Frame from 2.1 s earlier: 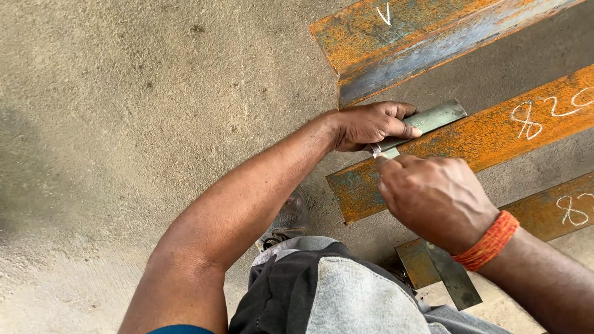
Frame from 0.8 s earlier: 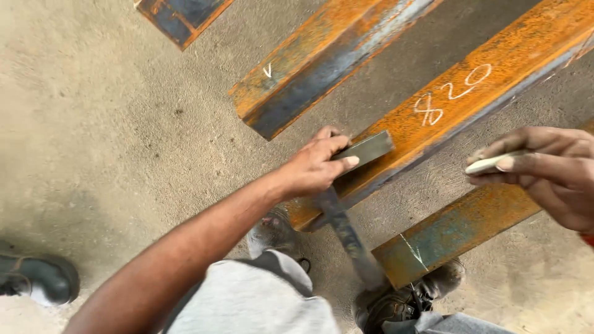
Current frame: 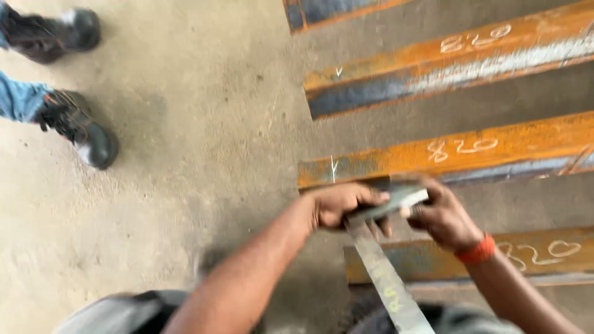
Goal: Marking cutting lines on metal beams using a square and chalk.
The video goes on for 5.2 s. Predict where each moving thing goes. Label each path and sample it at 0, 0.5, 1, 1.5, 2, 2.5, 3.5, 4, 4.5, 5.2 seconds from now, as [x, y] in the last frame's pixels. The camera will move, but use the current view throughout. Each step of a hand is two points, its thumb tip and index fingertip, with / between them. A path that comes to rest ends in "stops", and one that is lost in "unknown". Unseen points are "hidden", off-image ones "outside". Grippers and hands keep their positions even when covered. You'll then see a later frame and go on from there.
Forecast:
metal try square: [364, 236] [344, 184] [349, 183] [353, 187] [349, 182] [353, 183] [346, 183] [344, 183] [345, 183] [355, 184]
white chalk stick: [406, 212] [404, 220] [402, 227] [400, 230] [398, 230] [398, 229] hidden hidden hidden [375, 222]
left hand: [385, 195]/[394, 211] [334, 192]/[357, 204] [357, 202]/[359, 198] [360, 203]/[364, 199] [358, 203]/[363, 199] [360, 203]/[365, 199] [360, 201]/[362, 193] [358, 201]/[360, 192] [359, 202]/[360, 192] [363, 201]/[362, 195]
right hand: [405, 212]/[397, 182] [399, 203]/[397, 205] [384, 193]/[384, 198] [388, 195]/[390, 195] [384, 195]/[388, 196] [387, 195]/[389, 198] [388, 194]/[390, 196] [388, 193]/[388, 195] [391, 194]/[391, 194] [372, 220]/[368, 210]

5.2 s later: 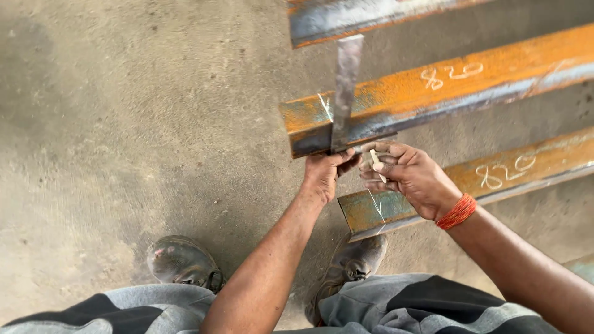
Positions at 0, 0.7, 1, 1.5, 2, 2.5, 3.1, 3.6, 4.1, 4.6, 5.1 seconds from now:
metal try square: [340, 133] [347, 130] [353, 127] [356, 124] [350, 131] [366, 146] outside outside outside outside outside
white chalk stick: [378, 165] [343, 157] [335, 155] [332, 150] [379, 47] [557, 19] [460, 39] [413, 51] [402, 66] [406, 63] [438, 23]
left hand: [352, 149]/[347, 144] [355, 151]/[352, 143] [357, 152]/[353, 143] [352, 148]/[352, 141] [359, 149]/[355, 142] [375, 167]/[377, 156] outside outside outside outside outside
right hand: [376, 163]/[367, 154] [349, 161]/[344, 151] [345, 161]/[342, 152] [339, 156]/[346, 152] [390, 61]/[390, 50] [568, 50]/[553, 46] [479, 25]/[466, 34] [425, 50]/[432, 53] [420, 68]/[418, 70] [419, 58]/[424, 66] [447, 32]/[446, 24]

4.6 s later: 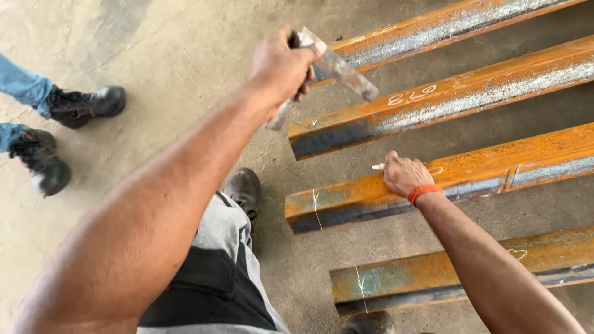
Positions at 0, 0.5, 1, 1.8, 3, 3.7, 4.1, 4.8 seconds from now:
metal try square: [322, 54] [340, 36] [426, 118] [318, 123] [323, 132] stops
white chalk stick: [379, 167] [390, 142] hidden hidden hidden hidden hidden hidden
left hand: [321, 49]/[311, 54] [335, 25]/[335, 35] [416, 84]/[414, 96] [347, 107]/[342, 103] [347, 115]/[350, 128] [349, 109]/[354, 121] stops
right hand: [386, 164]/[395, 168] [398, 148]/[395, 143] [459, 181]/[426, 189] [325, 142]/[341, 143] [327, 149]/[336, 159] [328, 147]/[335, 162] [324, 144]/[329, 160] [327, 150]/[331, 167]

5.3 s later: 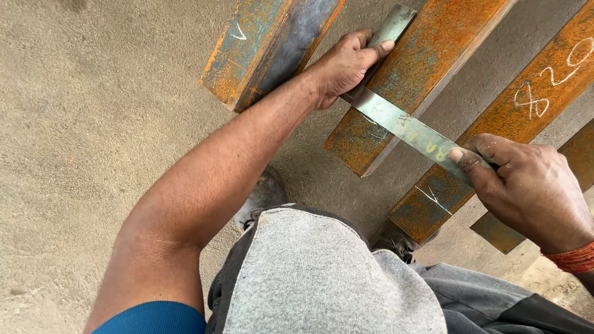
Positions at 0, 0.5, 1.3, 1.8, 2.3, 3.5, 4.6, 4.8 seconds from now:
metal try square: [374, 106] [372, 105] [374, 105] [373, 106] [376, 104] [377, 94] [380, 95] [388, 101]
left hand: [391, 44]/[389, 51] [390, 44]/[389, 46] [391, 43]/[390, 47] [391, 44]/[390, 49] [393, 42]/[393, 46] [402, 41]/[388, 35] stops
right hand: [456, 158]/[473, 168] [457, 157]/[472, 168] [457, 159]/[474, 171] [458, 158]/[471, 166] [457, 154]/[472, 164] [369, 119]/[368, 104] [372, 114]/[394, 124] [478, 166]/[499, 169]

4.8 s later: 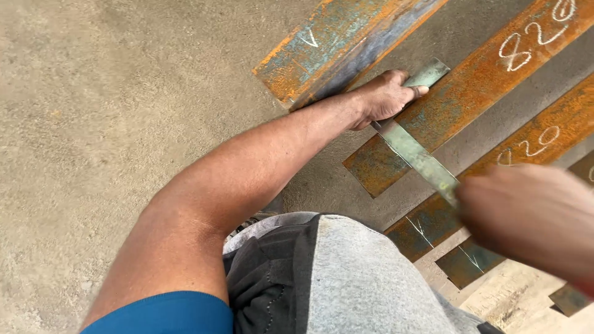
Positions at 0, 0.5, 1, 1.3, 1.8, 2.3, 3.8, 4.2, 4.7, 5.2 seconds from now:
metal try square: [397, 137] [398, 139] [579, 161] outside outside [591, 205] [408, 163] stops
white chalk stick: hidden [550, 196] outside hidden hidden hidden hidden hidden [430, 166] [430, 165]
left hand: [427, 90]/[409, 79] [433, 81]/[413, 78] outside outside outside outside [421, 147]/[411, 142] [421, 149]/[417, 141] [411, 150]/[408, 138] [415, 150]/[415, 138]
right hand: [474, 212]/[489, 217] [558, 199]/[550, 187] outside outside outside outside [419, 165]/[425, 147] [420, 168]/[431, 146] [417, 169]/[436, 147] [415, 168]/[423, 150]

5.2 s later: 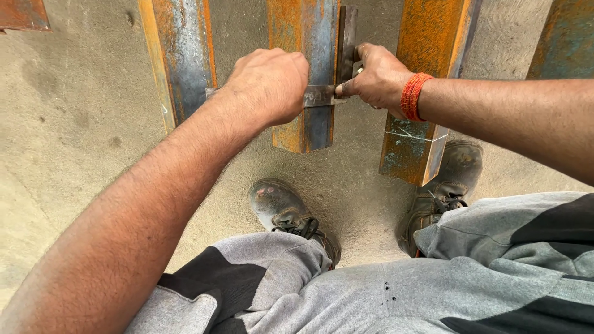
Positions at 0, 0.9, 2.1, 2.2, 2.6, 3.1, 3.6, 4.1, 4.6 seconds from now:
metal try square: [319, 96] [322, 99] [326, 90] [324, 91] [325, 90] [333, 85] stops
white chalk stick: [359, 71] [357, 73] [361, 74] [360, 72] [385, 63] [365, 98] [357, 107] [354, 105] [353, 111]
left hand: [288, 93]/[289, 82] [296, 91]/[297, 78] [290, 93]/[289, 94] [295, 94]/[291, 93] [290, 90]/[295, 89] [306, 87]/[308, 79] [306, 96]/[303, 82] [306, 95]/[305, 79] [307, 95]/[306, 77]
right hand: [335, 92]/[348, 62] [333, 92]/[343, 69] [340, 85]/[355, 53] [338, 87]/[355, 53] [371, 80]/[371, 55] [366, 105]/[357, 100] [352, 107]/[356, 112] [360, 107]/[357, 101] [352, 107]/[353, 115]

